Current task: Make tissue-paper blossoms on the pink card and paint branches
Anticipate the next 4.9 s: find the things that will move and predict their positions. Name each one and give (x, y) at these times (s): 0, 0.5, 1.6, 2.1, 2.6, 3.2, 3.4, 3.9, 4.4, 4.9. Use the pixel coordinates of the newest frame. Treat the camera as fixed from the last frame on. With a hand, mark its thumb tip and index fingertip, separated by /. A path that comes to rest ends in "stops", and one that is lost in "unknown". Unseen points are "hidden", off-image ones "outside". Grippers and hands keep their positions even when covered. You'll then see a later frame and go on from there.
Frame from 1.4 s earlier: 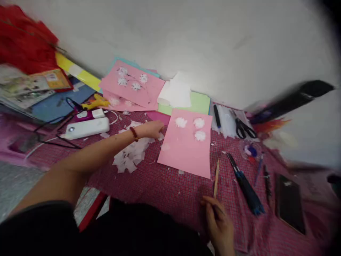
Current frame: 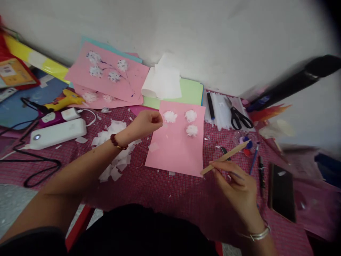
wooden craft stick: (226, 156) (193, 164) (192, 117) (187, 119) (184, 120) (202, 119) (191, 128) (185, 131) (183, 132) (182, 133)
small white tissue piece: (165, 126) (167, 130) (171, 128) (170, 130) (170, 133) (169, 132) (169, 132) (169, 132) hidden hidden
small white tissue piece: (155, 147) hidden hidden hidden hidden hidden hidden (153, 144) (155, 127) (161, 121)
left hand: (160, 125)/(159, 127) (161, 129)/(161, 133) (168, 128)/(167, 132) (169, 129)/(168, 133) (169, 129)/(167, 134) (156, 131)/(161, 131) (150, 145)/(157, 143) (150, 145)/(148, 145) (152, 130)/(155, 130) (157, 124)/(158, 127)
right hand: (215, 170)/(211, 165) (197, 169)/(189, 169) (193, 114)/(189, 116) (189, 115)/(184, 118) (185, 116)/(182, 119) (204, 116)/(200, 117) (193, 127)/(191, 128) (185, 133)/(181, 133) (180, 134)/(176, 132) (180, 134)/(175, 133)

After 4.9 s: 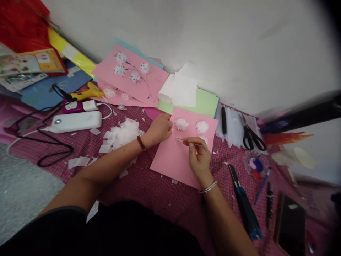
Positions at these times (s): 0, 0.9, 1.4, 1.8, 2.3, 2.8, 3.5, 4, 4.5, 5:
wooden craft stick: (192, 143) (192, 143) (192, 141) (192, 141) (197, 134) (191, 131) (194, 130) (201, 131) (200, 135) (198, 134)
small white tissue piece: (173, 127) (176, 132) (178, 137) (178, 138) (179, 137) (179, 138) (180, 139) (179, 138) (179, 138) (181, 137)
left hand: (168, 129)/(169, 132) (170, 134)/(173, 134) (172, 135)/(173, 137) (172, 136)/(172, 139) (174, 137)/(175, 140) (174, 138)/(175, 141) (174, 136)/(175, 138) (174, 133)/(176, 134) (173, 134)/(175, 135) (180, 137)/(182, 139)
right hand: (191, 144)/(187, 141) (188, 145)/(184, 141) (190, 143)/(186, 141) (190, 143)/(186, 141) (196, 135)/(191, 134) (190, 132)/(185, 133) (194, 130)/(189, 131) (201, 129)/(197, 130) (203, 132)/(200, 133) (203, 131)/(199, 132)

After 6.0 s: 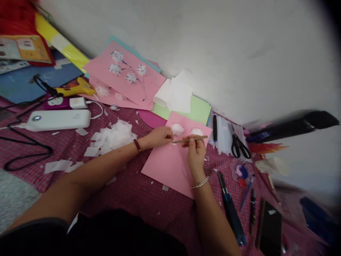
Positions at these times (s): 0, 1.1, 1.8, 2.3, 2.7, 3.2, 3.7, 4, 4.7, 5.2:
wooden craft stick: (190, 139) (207, 151) (98, 160) (119, 149) (154, 160) (154, 147) (159, 146) (168, 149) (166, 152) (163, 160)
small white tissue piece: hidden hidden hidden (114, 166) (138, 165) (143, 151) (143, 146) (147, 145) (140, 154) (143, 158)
right hand: (192, 138)/(187, 139) (207, 149)/(204, 148) (88, 169)/(94, 168) (107, 163)/(111, 161) (139, 167)/(143, 167) (144, 149)/(145, 154) (144, 147)/(146, 150) (154, 148)/(153, 144) (151, 149)/(153, 150) (147, 157)/(152, 158)

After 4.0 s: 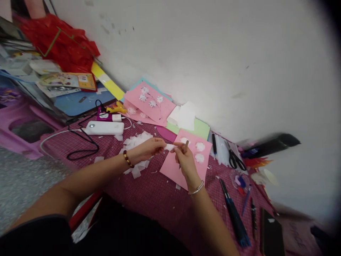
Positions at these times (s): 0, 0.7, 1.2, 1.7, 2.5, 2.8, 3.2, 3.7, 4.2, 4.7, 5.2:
wooden craft stick: (184, 150) (183, 152) (181, 157) (191, 162) (213, 165) (205, 163) (201, 162) (200, 161) (204, 162) (203, 163) (201, 163)
small white tissue piece: (169, 147) (164, 153) (167, 156) (177, 158) (190, 156) (187, 155) (186, 155) (184, 153) stops
small white tissue piece: hidden hidden hidden hidden hidden hidden hidden hidden hidden (157, 150) (167, 146)
left hand: (166, 147)/(162, 149) (161, 150)/(155, 153) (154, 154)/(158, 145) (176, 158)/(172, 156) (188, 152)/(189, 154) (186, 152)/(188, 152) (188, 152)/(188, 152) (170, 163)/(180, 151) (174, 151)/(177, 143) (154, 146)/(156, 146) (165, 144)/(164, 144)
right hand: (175, 149)/(173, 147) (173, 150)/(173, 151) (171, 154)/(172, 157) (182, 158)/(182, 160) (216, 161)/(208, 162) (205, 158)/(199, 162) (199, 158)/(194, 161) (198, 157)/(193, 160) (204, 158)/(199, 159) (202, 159)/(197, 161) (199, 158)/(195, 161)

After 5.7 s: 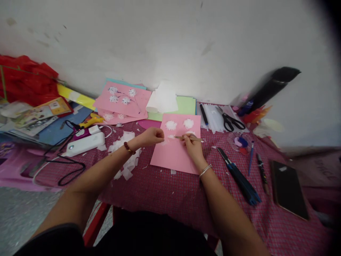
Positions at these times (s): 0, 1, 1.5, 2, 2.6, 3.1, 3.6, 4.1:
small white tissue piece: (165, 142) (176, 142) (175, 140) (172, 137) (172, 137) (172, 137) (172, 137) hidden
small white tissue piece: hidden hidden hidden hidden hidden (138, 145) (139, 135) (162, 134)
left hand: (162, 140)/(160, 141) (173, 139)/(172, 141) (173, 137)/(173, 138) (161, 152)/(166, 138) (138, 137)/(139, 138) (136, 142)/(139, 144) (138, 133)/(138, 136) (161, 134)/(162, 136)

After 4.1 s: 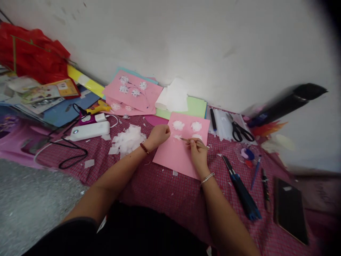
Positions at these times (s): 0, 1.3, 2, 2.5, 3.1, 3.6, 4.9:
wooden craft stick: (193, 143) (188, 141) (188, 129) (182, 128) (180, 129) (182, 125) (195, 148)
small white tissue piece: (170, 133) (175, 136) (178, 136) stops
left hand: (168, 133)/(169, 135) (170, 136)/(171, 138) (172, 138)/(174, 139) (166, 136)/(170, 135) (165, 135)/(169, 135) (168, 137)/(170, 135) (145, 128)/(144, 131)
right hand: (192, 140)/(188, 142) (185, 139)/(180, 140) (185, 129)/(183, 130) (179, 130)/(178, 131) (179, 129)/(179, 129) (181, 125)/(180, 128) (191, 142)/(190, 145)

